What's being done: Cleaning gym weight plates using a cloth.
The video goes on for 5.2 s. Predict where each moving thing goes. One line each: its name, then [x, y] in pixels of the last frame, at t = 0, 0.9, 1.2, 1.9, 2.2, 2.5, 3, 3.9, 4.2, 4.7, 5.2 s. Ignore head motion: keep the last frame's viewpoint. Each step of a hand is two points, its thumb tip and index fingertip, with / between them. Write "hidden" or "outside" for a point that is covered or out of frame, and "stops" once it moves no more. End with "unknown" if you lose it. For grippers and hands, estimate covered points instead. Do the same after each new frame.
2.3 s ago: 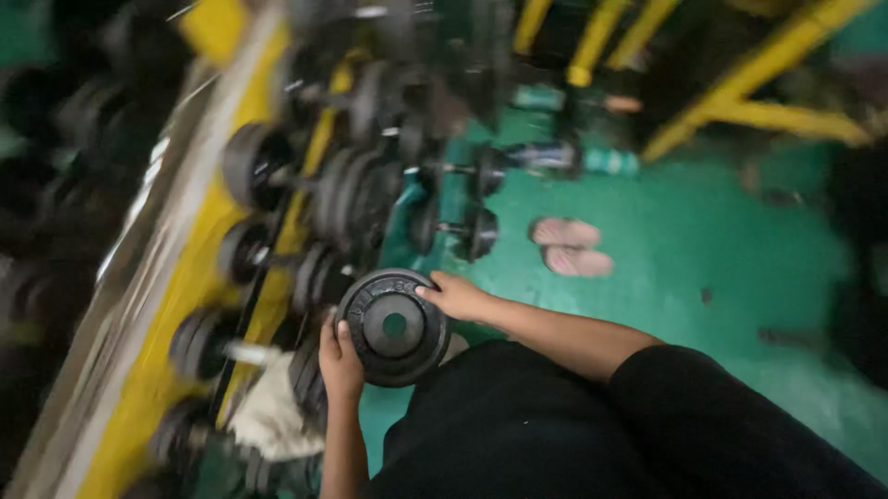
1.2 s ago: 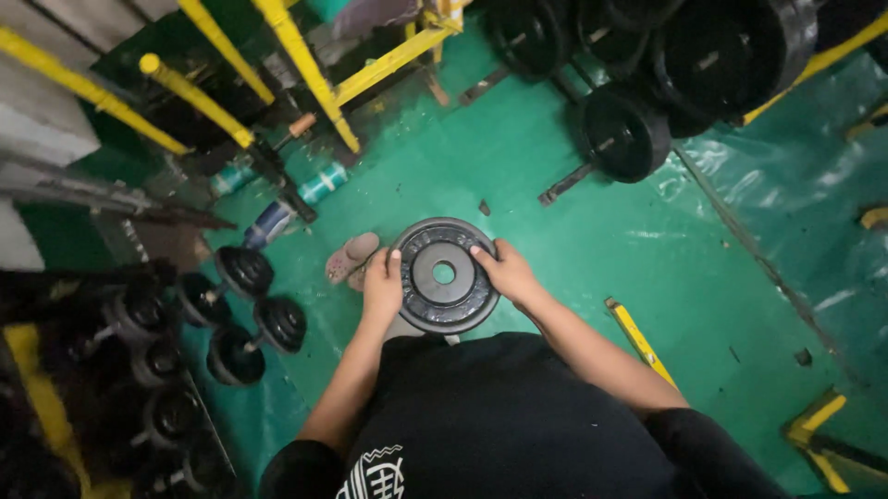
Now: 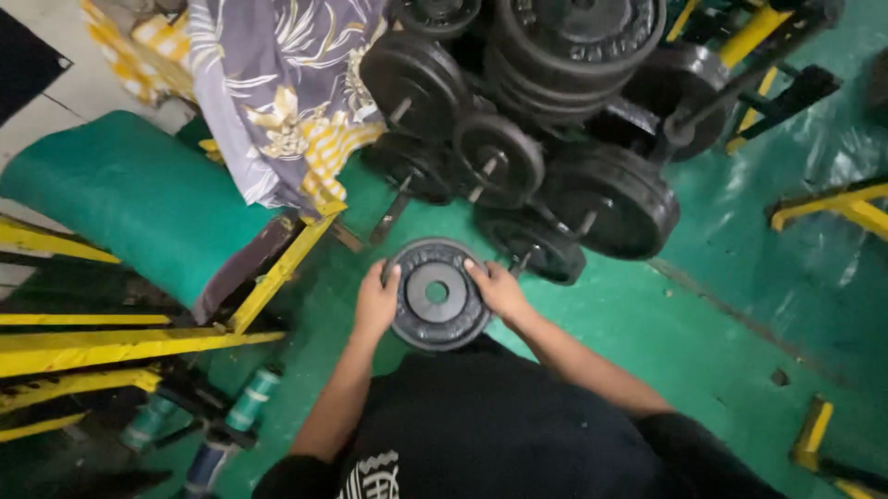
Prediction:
small black weight plate: [436, 292] [142, 290] [57, 289] outside [1, 202] [30, 202] [85, 224] [95, 232] [96, 233] [106, 234] [107, 238]
left hand: [397, 267]/[389, 260] [108, 276]/[114, 266] [18, 283]/[25, 272] outside outside outside [38, 220]/[49, 220] [42, 228]/[49, 228] [42, 230]/[49, 231] [46, 233]/[54, 235] [58, 236]/[64, 241]
right hand: [469, 260]/[483, 268] [150, 265]/[170, 270] [64, 263]/[89, 266] outside/[18, 200] outside/[27, 174] [24, 174]/[57, 178] [89, 196]/[115, 197] [114, 207]/[136, 210] [118, 208]/[138, 210] [145, 215]/[155, 216] [141, 220]/[150, 221]

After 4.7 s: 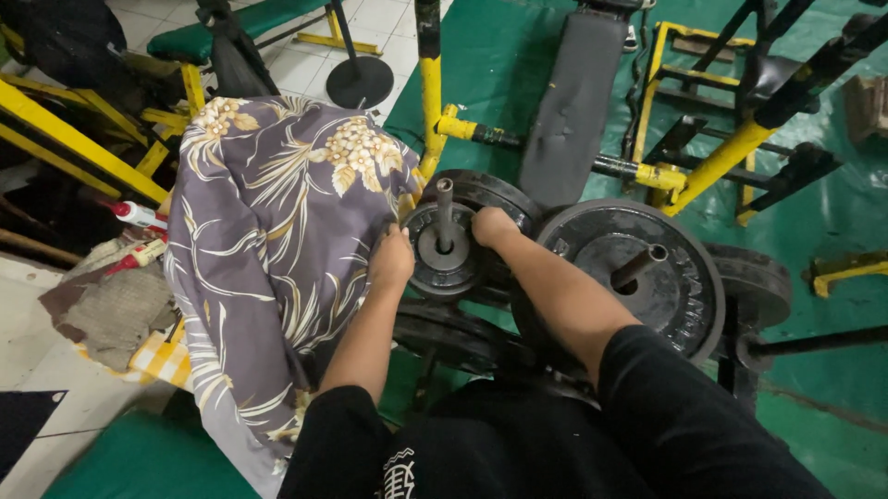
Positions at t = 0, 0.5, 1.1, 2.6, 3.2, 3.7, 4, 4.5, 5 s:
left hand: [404, 228]/[397, 231] [405, 234]/[396, 241] [423, 264]/[407, 246] outside outside outside outside outside outside
right hand: [478, 227]/[480, 230] [477, 233]/[479, 237] [482, 256]/[484, 223] outside outside outside outside outside outside

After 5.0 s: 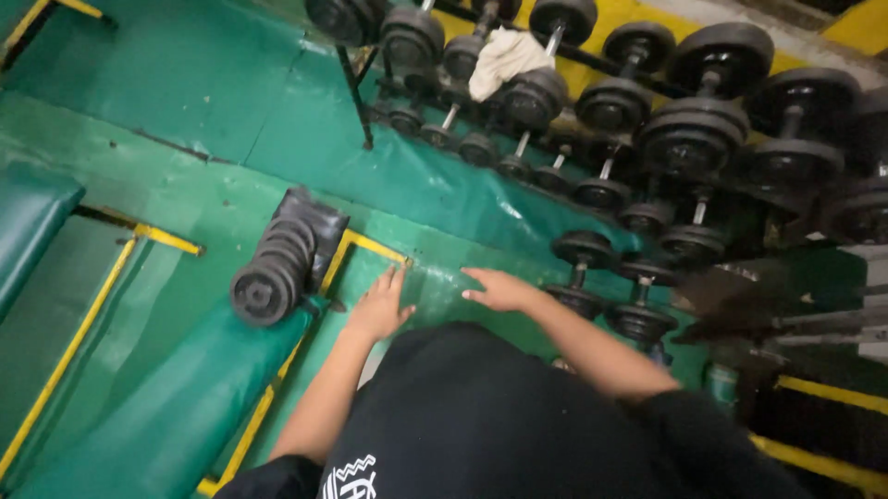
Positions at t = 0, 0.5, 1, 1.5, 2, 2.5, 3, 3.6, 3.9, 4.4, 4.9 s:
white cloth: [505, 60] [505, 60] [505, 60] [494, 70] [398, 101] [340, 225] [313, 339] [350, 346] [440, 420] [352, 493] outside
left hand: [412, 311]/[400, 264] [438, 223]/[441, 182] [437, 165]/[443, 128] [393, 145]/[377, 118] [373, 104]/[338, 106] [313, 218]/[309, 213] [270, 370]/[265, 352] [328, 381]/[334, 366] [410, 436]/[423, 428] outside/[299, 495] outside
right hand: [464, 298]/[461, 271] [511, 245]/[518, 230] [506, 127]/[516, 107] [500, 62]/[509, 23] [395, 63]/[380, 28] [313, 227]/[266, 187] [277, 343]/[273, 311] [381, 356]/[382, 319] [452, 421]/[457, 392] outside/[333, 498] outside

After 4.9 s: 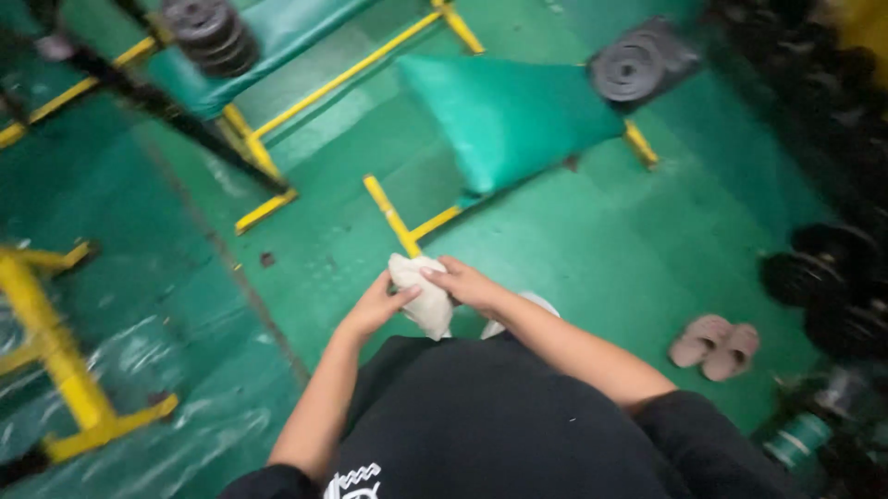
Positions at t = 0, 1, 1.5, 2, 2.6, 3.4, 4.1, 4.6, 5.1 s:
white cloth: [423, 294] [295, 138] [332, 2] outside outside outside outside outside outside
black weight plate: [198, 17] [198, 17] [198, 17] [198, 17] [198, 17] [192, 4] outside outside outside
left hand: [416, 285]/[408, 264] [291, 151]/[285, 150] [319, 15]/[331, 45] outside/[346, 5] outside/[295, 4] [194, 4]/outside outside outside outside
right hand: [426, 269]/[426, 269] [286, 120]/[302, 124] outside outside outside outside outside/[248, 3] outside outside

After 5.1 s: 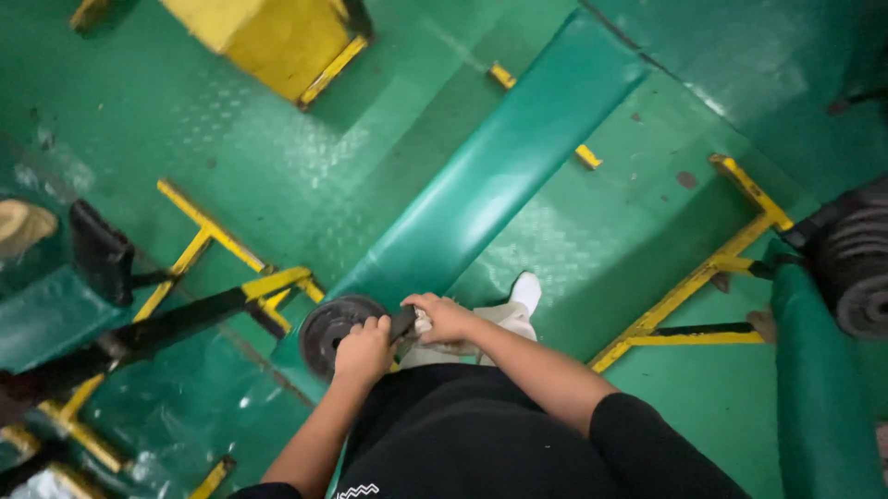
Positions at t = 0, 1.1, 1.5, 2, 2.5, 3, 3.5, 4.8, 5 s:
white cloth: [420, 323] [640, 344] [623, 453] outside outside outside outside outside outside
black weight plate: [394, 327] [837, 456] outside outside outside outside outside outside outside
left hand: [398, 344]/[383, 328] [664, 353]/[630, 333] [625, 421]/[590, 399] outside outside outside outside outside outside
right hand: [420, 342]/[401, 302] [673, 312]/[643, 304] [651, 448]/[648, 410] outside outside outside outside outside outside

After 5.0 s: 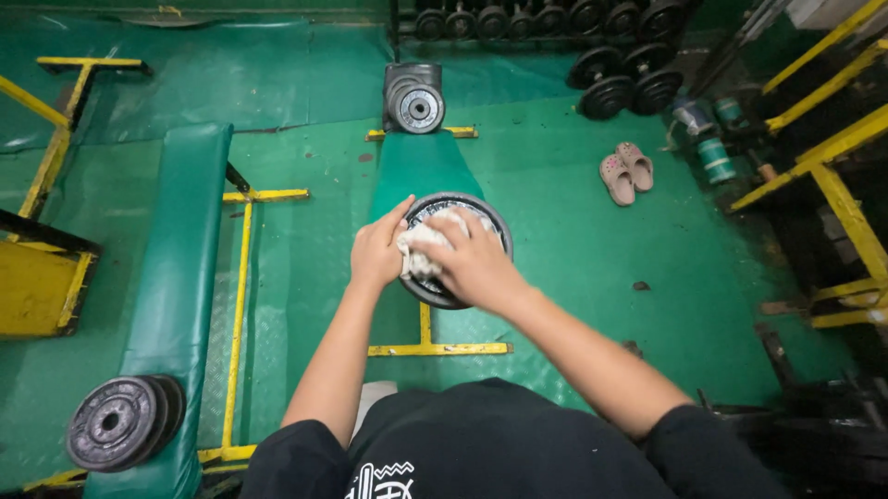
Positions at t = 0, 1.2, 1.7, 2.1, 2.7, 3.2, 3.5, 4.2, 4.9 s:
white cloth: [433, 241] [431, 209] [422, 207] [417, 220] [453, 270] [437, 216] [432, 220] [466, 210] [471, 207]
right hand: [440, 271]/[412, 245] [423, 225]/[427, 202] [402, 224]/[421, 200] [403, 236]/[414, 214] [442, 308]/[432, 286] [421, 228]/[429, 211] [420, 237]/[431, 214] [445, 227]/[462, 210] [453, 221]/[472, 201]

